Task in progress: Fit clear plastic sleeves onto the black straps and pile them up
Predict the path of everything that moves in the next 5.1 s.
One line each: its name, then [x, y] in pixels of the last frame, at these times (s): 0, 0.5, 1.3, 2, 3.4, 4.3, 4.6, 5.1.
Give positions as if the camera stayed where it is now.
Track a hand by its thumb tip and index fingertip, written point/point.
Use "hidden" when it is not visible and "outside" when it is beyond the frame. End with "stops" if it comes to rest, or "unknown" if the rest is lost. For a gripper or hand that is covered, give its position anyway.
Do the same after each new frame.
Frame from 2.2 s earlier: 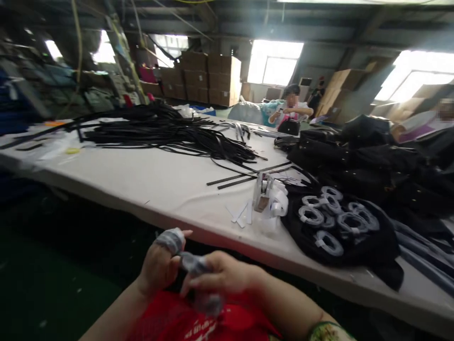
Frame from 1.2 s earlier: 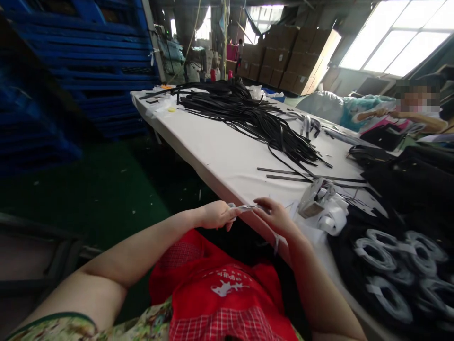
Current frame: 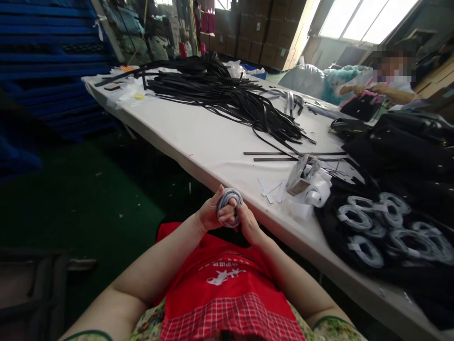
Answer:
black strap in clear sleeve: [229, 206] [244, 246] [233, 250] [233, 250] [233, 247] [238, 250] stops
white paper strip: [272, 189] [272, 189] [268, 192] [270, 188] [237, 238] [243, 237] stops
left hand: [225, 185]/[235, 207] [246, 229]/[248, 222] [238, 235]/[241, 238] [242, 234]/[245, 238] [241, 229]/[245, 235] [244, 239]/[245, 244] [245, 238]/[248, 243] [244, 237]/[243, 243]
right hand: [240, 204]/[228, 205] [243, 245]/[245, 240] [274, 189]/[270, 185] [274, 187]/[271, 186] [250, 257]/[236, 248] [243, 228]/[248, 234] [243, 229]/[245, 239] [245, 229]/[243, 238]

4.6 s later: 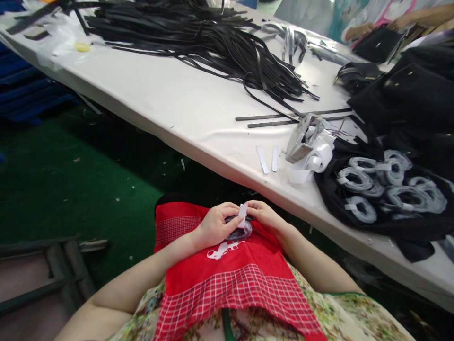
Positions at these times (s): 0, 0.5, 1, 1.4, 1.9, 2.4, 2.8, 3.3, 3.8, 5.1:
black strap in clear sleeve: [239, 228] [237, 228] [237, 229] [237, 213] [241, 215] [240, 209] [239, 194] [231, 193] [228, 189] [414, 182]
white paper strip: [243, 215] [240, 215] [239, 221] [241, 206] [243, 209] [243, 204] [240, 192] [232, 190] [228, 195] hidden
piece of clear tape: hidden hidden hidden hidden [303, 144] [303, 154] [274, 173] [235, 192] hidden hidden
left hand: [243, 217]/[247, 221] [242, 215]/[241, 221] [246, 230]/[243, 221] [245, 211]/[245, 203] [245, 213]/[246, 206] [244, 209]/[245, 201] [242, 199]/[240, 190] [233, 194]/[233, 185] [225, 192]/[226, 190] unknown
right hand: [241, 207]/[243, 215] [243, 208]/[241, 215] [245, 219]/[239, 217] [262, 209]/[252, 194] [307, 138]/[306, 144] [303, 152]/[304, 159] [278, 168]/[277, 172] [235, 194]/[239, 201] [230, 201]/[227, 199] [417, 170]/[415, 177]

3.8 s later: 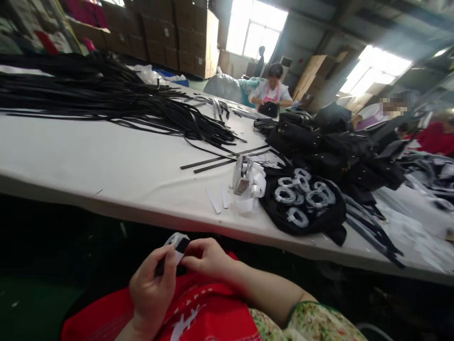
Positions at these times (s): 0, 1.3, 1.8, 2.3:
black strap in clear sleeve: [176, 249] [315, 188] hidden hidden
black cloth: [316, 220] [316, 220] [298, 210] [343, 219]
right hand: [178, 263]/[177, 261] [312, 180]/[314, 184] [330, 184]/[333, 186] [347, 182]/[344, 184]

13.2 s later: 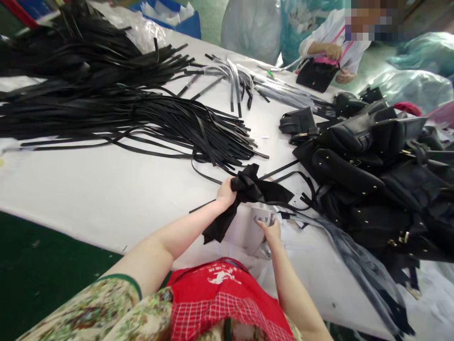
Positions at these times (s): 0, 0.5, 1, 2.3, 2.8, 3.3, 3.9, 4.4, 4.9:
white paper strip: hidden hidden hidden hidden hidden hidden [177, 205] [154, 234] [140, 241]
white paper strip: hidden hidden hidden hidden hidden hidden [209, 209] [207, 194] [214, 213]
black cloth: [246, 192] [283, 211] [254, 210] stops
tape dispenser: [264, 220] [281, 225] hidden hidden hidden hidden [264, 218] stops
bundle of black straps: [135, 116] [135, 116] [135, 116] [165, 132] hidden hidden [164, 132] stops
left hand: [234, 189]/[237, 180] [292, 206]/[286, 203] [206, 191]/[204, 183] [171, 146]/[177, 151] unknown
right hand: [258, 221]/[267, 218] [274, 225]/[287, 231] [258, 192]/[262, 183] [178, 120]/[188, 129] unknown

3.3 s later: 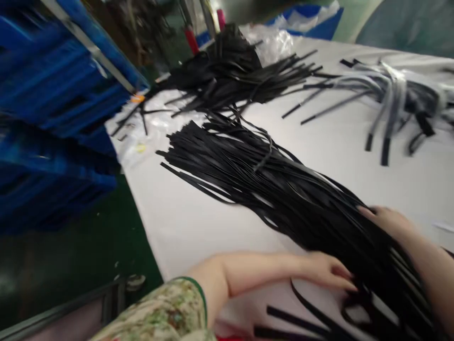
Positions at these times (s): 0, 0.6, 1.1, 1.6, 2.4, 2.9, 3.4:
white paper strip: hidden [235, 253] [201, 295] [187, 278] outside stops
white paper strip: hidden [272, 288] [283, 280] [286, 330] outside stops

